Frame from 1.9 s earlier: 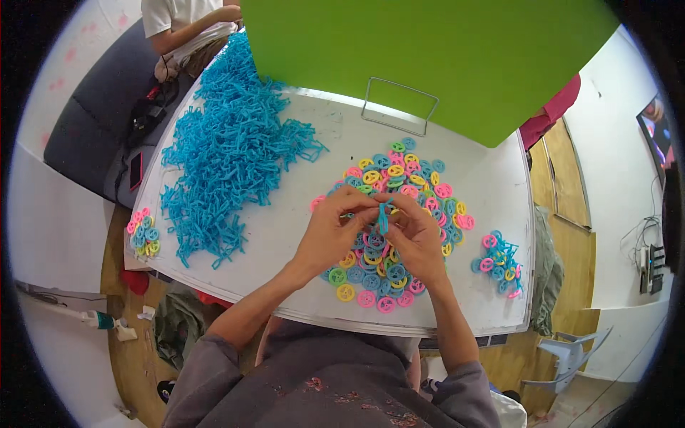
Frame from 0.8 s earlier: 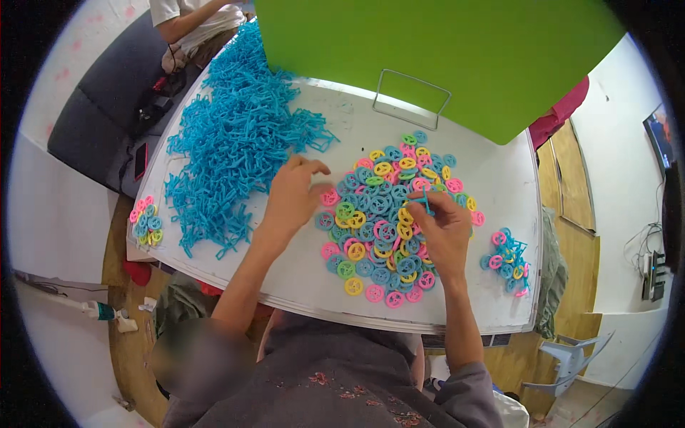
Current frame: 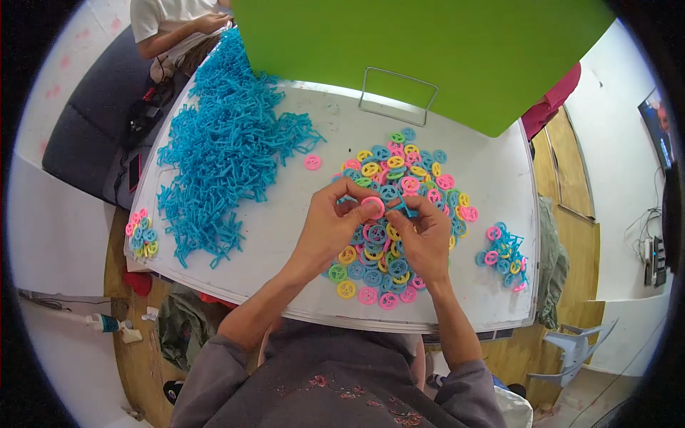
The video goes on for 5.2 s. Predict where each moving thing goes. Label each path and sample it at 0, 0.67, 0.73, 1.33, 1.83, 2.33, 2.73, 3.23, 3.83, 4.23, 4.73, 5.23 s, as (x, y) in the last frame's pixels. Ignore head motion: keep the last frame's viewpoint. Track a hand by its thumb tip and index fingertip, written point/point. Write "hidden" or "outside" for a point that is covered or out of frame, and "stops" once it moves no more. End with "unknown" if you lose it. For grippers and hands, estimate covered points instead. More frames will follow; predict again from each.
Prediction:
blue plastic toy bike frame: (400, 208) (390, 211) (390, 211) (391, 206) (391, 209) (392, 209) (394, 210) (392, 207) (387, 226) (413, 200) (403, 208) (398, 214)
pink plastic wheel: (372, 208) (367, 208) (366, 207) (378, 200) (375, 203) (378, 202) (377, 206) (379, 205) (381, 233) hidden hidden hidden
pink plastic wheel: (312, 163) (312, 163) (312, 163) (312, 163) (312, 163) (312, 163) (312, 163) (312, 163) (312, 163) (337, 176) (374, 198) (375, 203)
left hand: (376, 203)/(372, 198) (373, 204)/(367, 201) (373, 204)/(366, 200) (370, 203)/(373, 186) (369, 200)/(373, 192) (373, 197)/(378, 194) (373, 200)/(376, 195) (368, 203)/(376, 198) (380, 217)/(385, 213) (310, 180)/(316, 166) (370, 199)/(375, 184) (375, 199)/(377, 196)
right hand: (389, 216)/(392, 200) (384, 219)/(393, 195) (385, 219)/(393, 197) (392, 213)/(393, 200) (392, 213)/(393, 204) (393, 211)/(395, 202) (391, 213)/(393, 206) (392, 213)/(393, 202) (402, 222)/(399, 204) (412, 205)/(415, 192) (406, 213)/(405, 201) (399, 218)/(398, 208)

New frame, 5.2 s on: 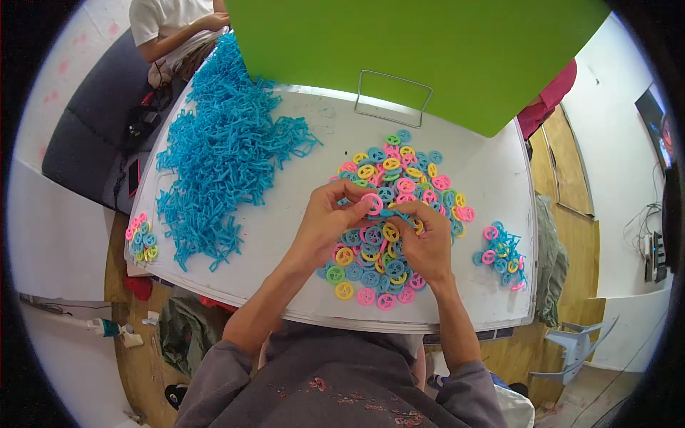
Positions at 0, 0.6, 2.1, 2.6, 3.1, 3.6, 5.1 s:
blue plastic toy bike frame: (394, 215) (393, 213) (396, 210) (407, 216) (501, 247) (492, 245) (492, 245)
pink plastic wheel: (371, 204) (370, 202) (376, 207) (385, 219) (490, 257) stops
blue plastic toy bike frame: hidden hidden hidden hidden hidden (378, 197) (394, 197)
left hand: (372, 201)/(373, 198) (366, 200)/(371, 193) (366, 207)/(376, 199) (378, 225)/(387, 205) (310, 152)/(316, 139) (367, 205)/(375, 178) (362, 209)/(367, 188)
right hand: (395, 219)/(394, 210) (392, 219)/(393, 211) (400, 214)/(401, 207) (419, 222)/(419, 212) (510, 240)/(514, 235) (401, 216)/(404, 180) (394, 202)/(393, 186)

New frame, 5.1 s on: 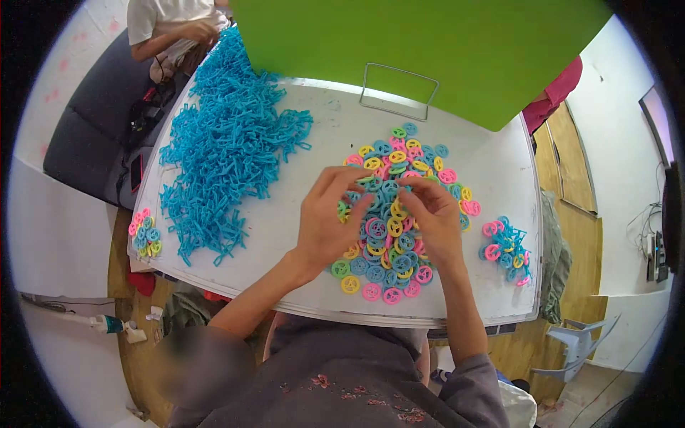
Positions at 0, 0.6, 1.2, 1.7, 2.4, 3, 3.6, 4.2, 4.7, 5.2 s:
blue plastic toy bike frame: (400, 190) (398, 201) (395, 196) (396, 201) (394, 199) (390, 199) (381, 204) (379, 220) (414, 197) (416, 187)
light blue plastic wheel: (370, 184) (379, 198) (373, 194) (377, 195) (379, 195) (380, 193) (369, 201) (360, 203) (415, 183) hidden
left hand: (369, 202)/(373, 181) (373, 191)/(377, 188) (366, 189)/(369, 186) (373, 191)/(374, 187) (372, 193)/(373, 186) (373, 193)/(375, 186) (363, 198)/(364, 199) (365, 201)/(370, 191) (348, 170)/(349, 156) (349, 181)/(347, 168)
right hand: (400, 196)/(400, 180) (402, 204)/(405, 190) (402, 201)/(400, 188) (400, 208)/(396, 196) (394, 202)/(396, 192) (396, 198)/(395, 197) (386, 205)/(386, 203) (387, 224)/(385, 203) (419, 197)/(417, 184) (416, 196)/(416, 181)

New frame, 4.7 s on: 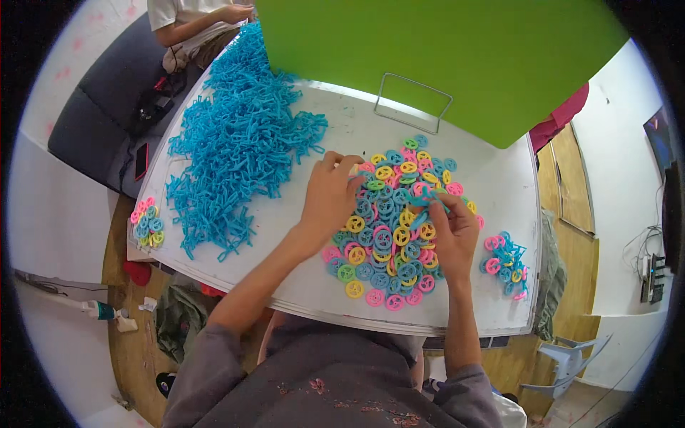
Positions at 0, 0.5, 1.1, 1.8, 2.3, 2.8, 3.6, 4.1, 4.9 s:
blue plastic toy bike frame: (424, 208) (426, 198) (411, 209) (410, 210) (417, 206) (413, 208) (493, 247) hidden hidden
light blue plastic wheel: hidden (355, 185) (386, 208) (392, 207) (395, 207) (397, 208) (483, 242) hidden hidden
left hand: (361, 177)/(362, 162) (359, 187)/(358, 174) (384, 203)/(383, 197) (382, 202)/(377, 199) (383, 204)/(382, 203) (383, 208)/(384, 201) (356, 186)/(356, 176) (312, 164)/(318, 149) (337, 143)/(338, 137)
right hand: (428, 208)/(428, 195) (426, 206)/(426, 192) (413, 215)/(415, 204) (409, 217)/(408, 205) (411, 212)/(408, 204) (416, 215)/(419, 202) (491, 257)/(498, 250) (475, 234)/(478, 223) (424, 205)/(424, 193)

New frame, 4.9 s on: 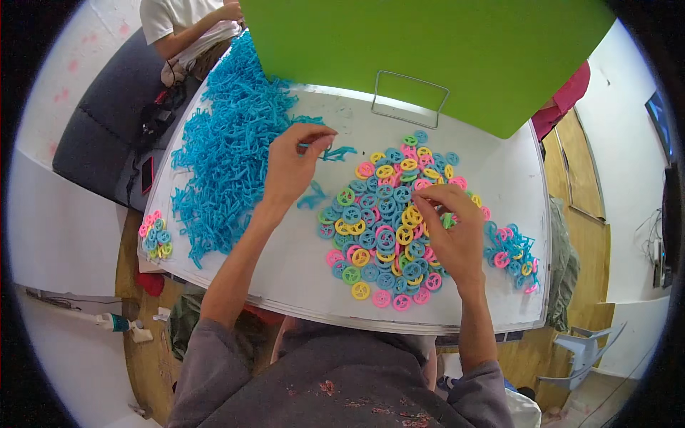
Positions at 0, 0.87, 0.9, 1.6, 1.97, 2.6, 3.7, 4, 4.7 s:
blue plastic toy bike frame: (337, 153) (405, 203) (406, 203) (429, 193) (416, 201) (414, 197) (409, 196) (410, 210) (420, 202)
light blue plastic wheel: hidden hidden hidden (383, 188) (395, 193) (397, 194) (390, 192) hidden hidden
left hand: (333, 146)/(334, 139) (380, 182)/(387, 185) (381, 184)/(388, 187) (383, 195)/(382, 179) (393, 191)/(396, 183) (393, 191)/(396, 183) (390, 191)/(395, 183) (403, 197)/(411, 192) (387, 188)/(391, 181)
right hand: (424, 202)/(423, 190) (401, 207)/(408, 187) (401, 208)/(408, 188) (433, 199)/(426, 186) (425, 206)/(416, 194) (412, 202)/(415, 191) (416, 206)/(412, 188) (420, 208)/(417, 187) (426, 208)/(422, 194)

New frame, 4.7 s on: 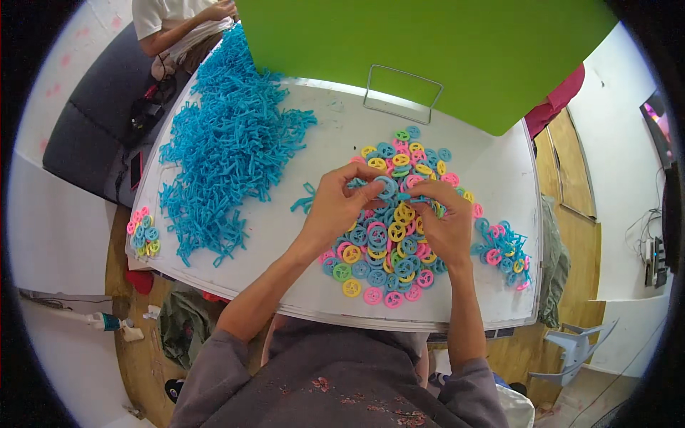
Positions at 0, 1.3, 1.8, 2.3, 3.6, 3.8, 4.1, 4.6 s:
blue plastic toy bike frame: (412, 198) (415, 197) (409, 195) (510, 233) hidden hidden hidden hidden
light blue plastic wheel: (384, 187) (391, 192) (390, 194) (503, 230) hidden hidden hidden hidden
blue plastic toy bike frame: (304, 199) (304, 199) (304, 199) (304, 199) (435, 175) (424, 183) (412, 191) (406, 198)
light blue plastic wheel: hidden hidden hidden hidden (354, 192) (353, 188) (390, 192) (384, 187)
left hand: (379, 183)/(384, 176) (381, 191)/(384, 186) (378, 190)/(381, 185) (305, 196)/(311, 178) (355, 195)/(354, 182) (358, 194)/(355, 182) (382, 189)/(386, 176) (378, 185)/(381, 177)
right hand: (419, 204)/(415, 190) (411, 202)/(407, 194) (408, 201)/(411, 191) (506, 238)/(509, 228) (434, 180)/(429, 173) (428, 188)/(424, 176) (412, 198)/(413, 182) (406, 205)/(402, 198)

